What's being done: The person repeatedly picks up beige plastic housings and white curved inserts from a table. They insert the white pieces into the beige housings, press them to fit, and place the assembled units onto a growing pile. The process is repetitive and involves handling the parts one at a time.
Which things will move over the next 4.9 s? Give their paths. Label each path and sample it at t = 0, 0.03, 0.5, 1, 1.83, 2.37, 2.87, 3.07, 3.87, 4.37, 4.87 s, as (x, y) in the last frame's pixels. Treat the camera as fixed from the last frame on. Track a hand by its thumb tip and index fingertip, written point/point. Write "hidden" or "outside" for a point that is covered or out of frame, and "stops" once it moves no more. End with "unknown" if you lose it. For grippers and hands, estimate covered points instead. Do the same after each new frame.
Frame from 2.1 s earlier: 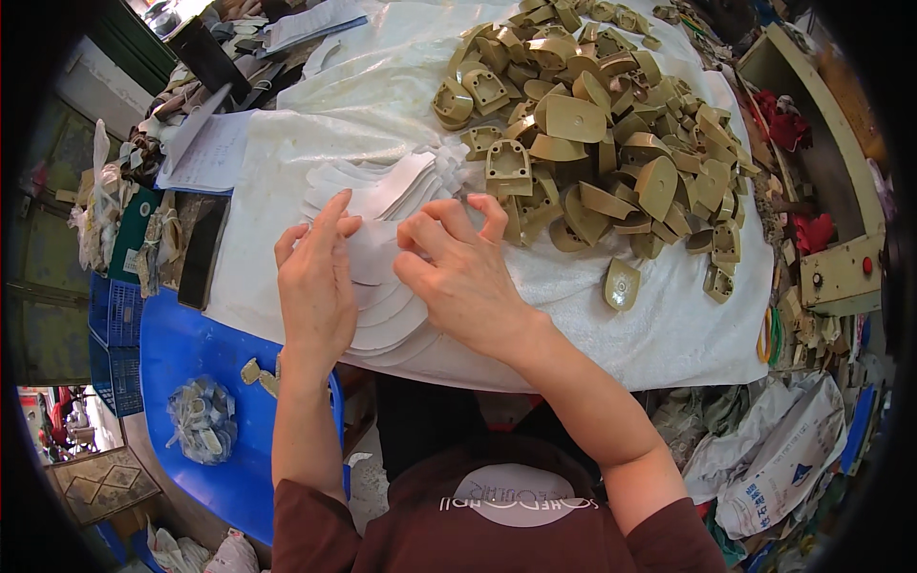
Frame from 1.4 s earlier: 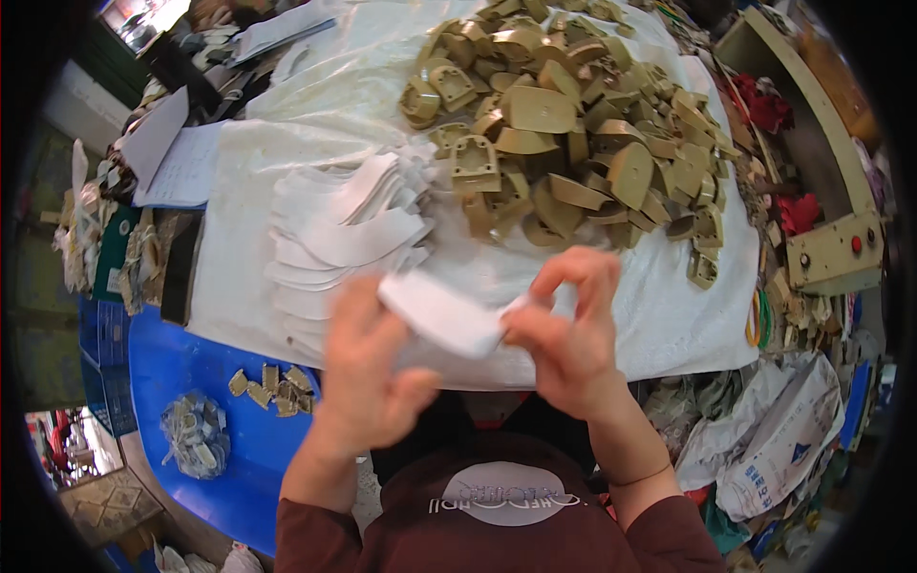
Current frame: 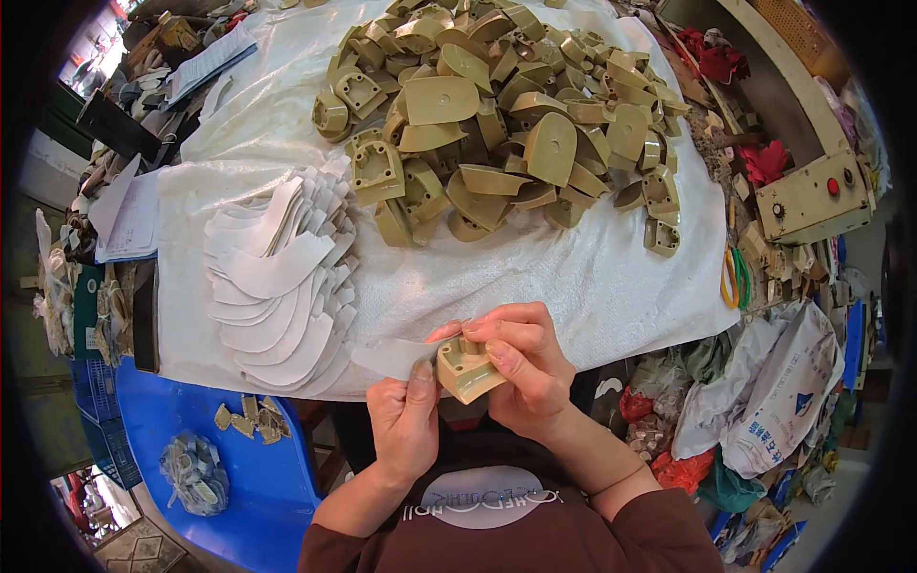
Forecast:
white curved strip with glitter face: (397, 357) (396, 357) (430, 350) (454, 358) (475, 371) (488, 350) (487, 362) (470, 378) (484, 343) (458, 356) (468, 367)
beige plastic housing: (468, 368) (468, 369) (460, 343) (472, 351) (439, 370) (470, 364) (472, 375) (474, 368) (482, 362) (474, 373) (483, 397)
left hand: (423, 366)/(447, 332) (425, 367)/(446, 332) (413, 357)/(425, 338) (456, 362)/(448, 342) (435, 379)/(426, 392) (467, 385)/(471, 384) (466, 386)/(452, 399) (467, 378)/(452, 378) (486, 377)/(476, 373) (459, 378)/(464, 307) (458, 394)/(447, 300)
right hand: (472, 356)/(485, 353) (470, 356)/(483, 354) (486, 369)/(468, 344) (476, 365)/(470, 343) (504, 355)/(491, 333) (514, 356)/(480, 344) (485, 380)/(469, 328) (476, 349)/(465, 308) (512, 376)/(504, 345) (474, 408)/(480, 332) (468, 369)/(461, 375)

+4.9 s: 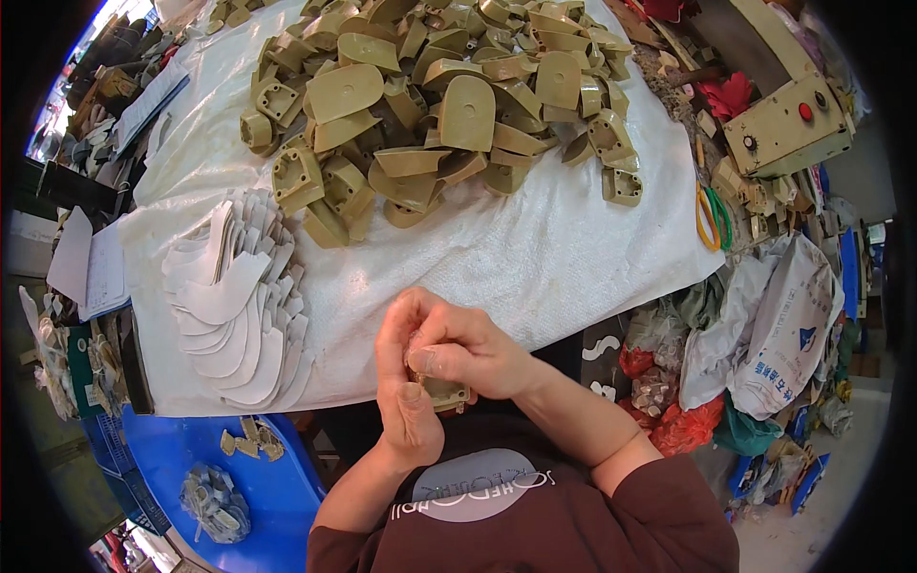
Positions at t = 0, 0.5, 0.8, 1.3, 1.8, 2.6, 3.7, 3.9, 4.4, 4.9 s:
white curved strip with glitter face: (418, 358) (391, 351) (408, 350) (424, 334) (429, 339) (435, 316) (243, 442) hidden hidden hidden
beige plastic housing: (441, 387) (408, 360) (427, 360) (426, 347) (439, 360) (441, 344) (246, 445) hidden hidden hidden
white curved strip with glitter face: (229, 291) (229, 291) (229, 291) (229, 291) (229, 291) (229, 291) (215, 305) (273, 356) (341, 320) (365, 297)
left hand: (404, 390)/(391, 291) (394, 356)/(379, 304) (447, 386)/(397, 308) (476, 400)/(400, 306) (439, 369)/(426, 320) (454, 339)/(417, 317) (266, 434)/(229, 428) (321, 412)/(328, 361) (322, 319)/(356, 281) (345, 295)/(376, 245)
right hand: (419, 360)/(416, 367) (434, 369)/(400, 323) (434, 325)/(405, 313) (434, 354)/(425, 305) (449, 322)/(441, 330) (459, 315)/(430, 300) (297, 277)/(261, 272) (360, 327)/(330, 318) (427, 176)/(402, 143) (446, 282)/(451, 246)

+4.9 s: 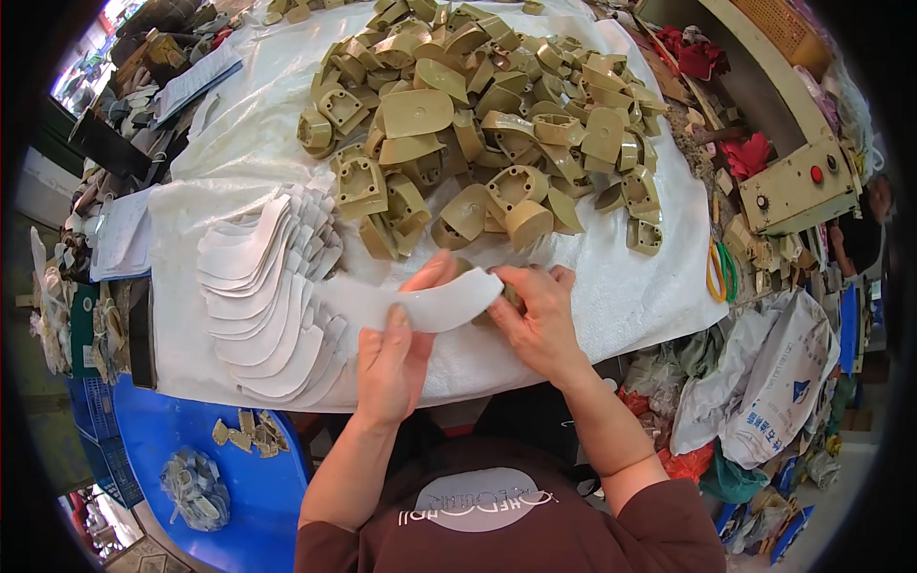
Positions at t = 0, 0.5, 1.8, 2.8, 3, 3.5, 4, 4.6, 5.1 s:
white curved strip with glitter face: (415, 308) (411, 288) (382, 366) (444, 368) (456, 382) (471, 374) (491, 357) (489, 371) (463, 373)
beige plastic housing: (509, 294) (508, 290) (457, 376) (467, 364) (465, 384) (430, 363) (472, 373) (476, 381) (469, 367)
left hand: (395, 304)/(425, 262) (398, 281)/(431, 247) (415, 372)/(435, 329) (453, 364)/(444, 353) (465, 386)/(448, 379) (431, 379)/(422, 386) (468, 402)/(466, 403) (467, 408)/(464, 406) (465, 376)/(456, 372)
right hand: (480, 305)/(489, 273) (509, 299)/(507, 267) (460, 365)/(471, 360) (477, 381)/(464, 361) (474, 393)/(458, 374) (487, 380)/(485, 354) (520, 363)/(487, 356) (488, 394)/(467, 338) (483, 370)/(476, 354)

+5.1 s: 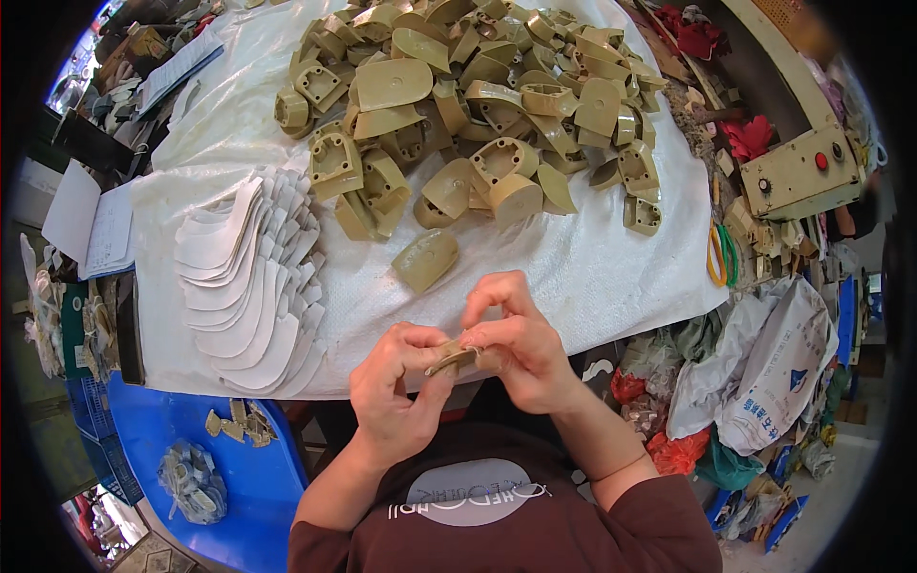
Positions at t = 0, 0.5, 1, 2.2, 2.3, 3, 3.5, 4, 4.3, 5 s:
white curved strip with glitter face: (447, 362) (457, 366) (448, 370) (410, 335) (409, 333) (457, 331) (461, 325) (456, 314) (458, 313) (229, 417)
beige plastic housing: (454, 355) (462, 361) (471, 368) (438, 356) (438, 353) (456, 356) (454, 357) (453, 348) (457, 341) (230, 421)
left hand: (451, 364)/(440, 361) (463, 364)/(447, 360) (440, 387)/(432, 304) (401, 346)/(404, 286) (392, 345)/(402, 282) (455, 375)/(439, 318) (469, 369)/(437, 331) (472, 346)/(430, 339) (468, 342)/(429, 337) (237, 425)/(215, 423)
right hand: (470, 358)/(461, 342) (476, 377)/(479, 347) (471, 396)/(472, 303) (478, 355)/(428, 307) (483, 348)/(426, 303) (484, 313)/(462, 313) (488, 312)/(462, 321) (475, 321)/(447, 300) (456, 339)/(450, 299) (326, 369)/(295, 364)

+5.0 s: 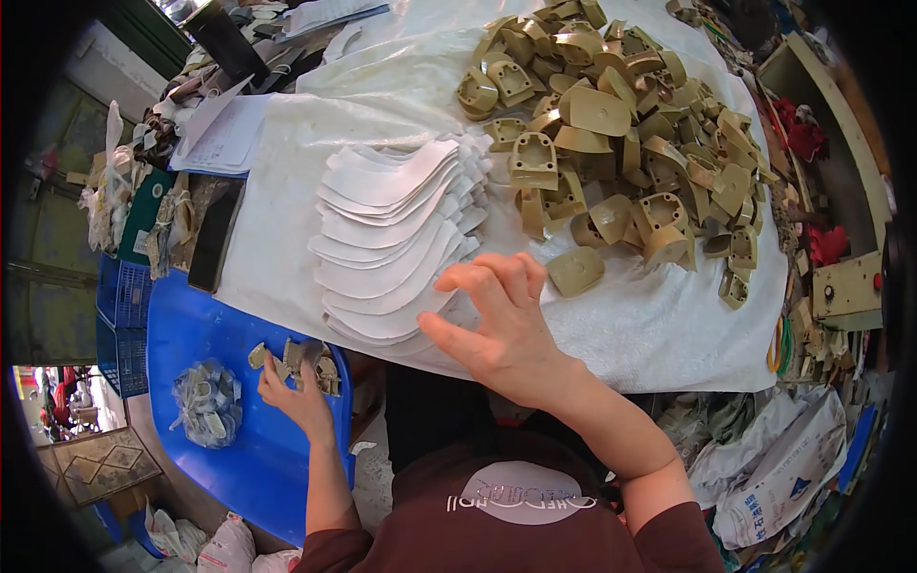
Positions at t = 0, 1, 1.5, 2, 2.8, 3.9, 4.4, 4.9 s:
beige plastic housing: (575, 271) (575, 271) (575, 271) (575, 271) (575, 271) (646, 358) (589, 376) (585, 361)
white curved strip with glitter face: hidden (547, 325) (554, 294) (537, 283) (579, 296) (517, 319) (520, 336) (523, 345)
left hand: (297, 365)/(273, 355) (548, 347)/(570, 334) (557, 328)/(565, 299) (543, 350)/(537, 327) (530, 354)/(546, 325) (505, 322)/(532, 307) (544, 349)/(570, 326) (533, 353)/(554, 320)
right hand: (455, 339)/(433, 324) (586, 353)/(597, 343) (580, 349)/(587, 347) (573, 353)/(571, 346) (602, 362)/(618, 365) (629, 354)/(676, 333) (583, 362)/(618, 361) (581, 356)/(610, 348)

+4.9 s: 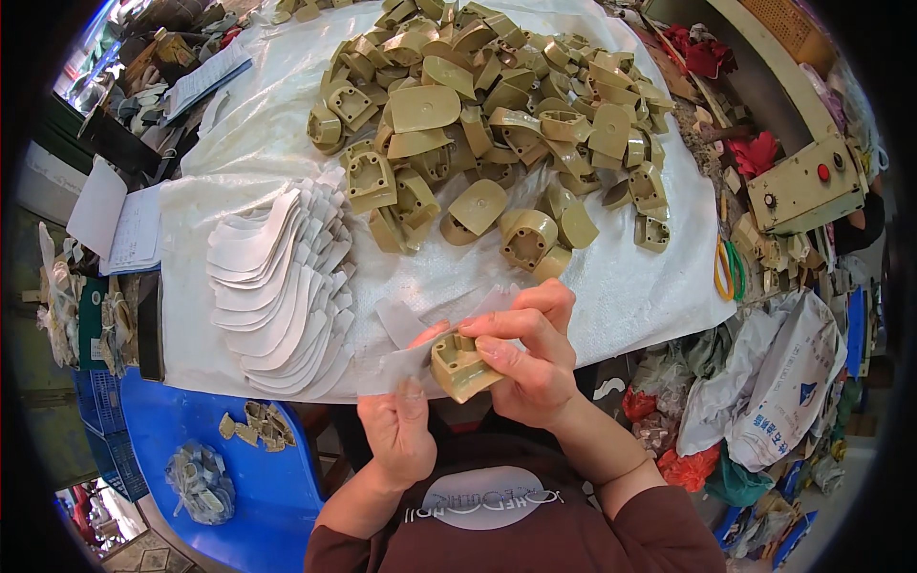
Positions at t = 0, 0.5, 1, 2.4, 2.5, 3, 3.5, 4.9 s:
beige plastic housing: (466, 365) (455, 348) (478, 366) (473, 381) (475, 375) (470, 385) (465, 371) (475, 384)
white curved strip with glitter face: (394, 367) (432, 350) (452, 384) (494, 360) (493, 359) (482, 374) (478, 366) (454, 370)
left hand: (406, 371)/(426, 332) (428, 361)/(432, 334) (450, 363)/(452, 346) (459, 400)/(463, 404) (465, 396)/(468, 399) (465, 393)/(453, 399) (466, 384)/(449, 382) (463, 383)/(459, 315)
right hand: (467, 359)/(477, 349) (479, 363)/(466, 350) (487, 372)/(472, 349) (528, 354)/(489, 351) (523, 360)/(485, 356) (494, 380)/(466, 333) (493, 368)/(472, 317) (474, 420)/(483, 340)

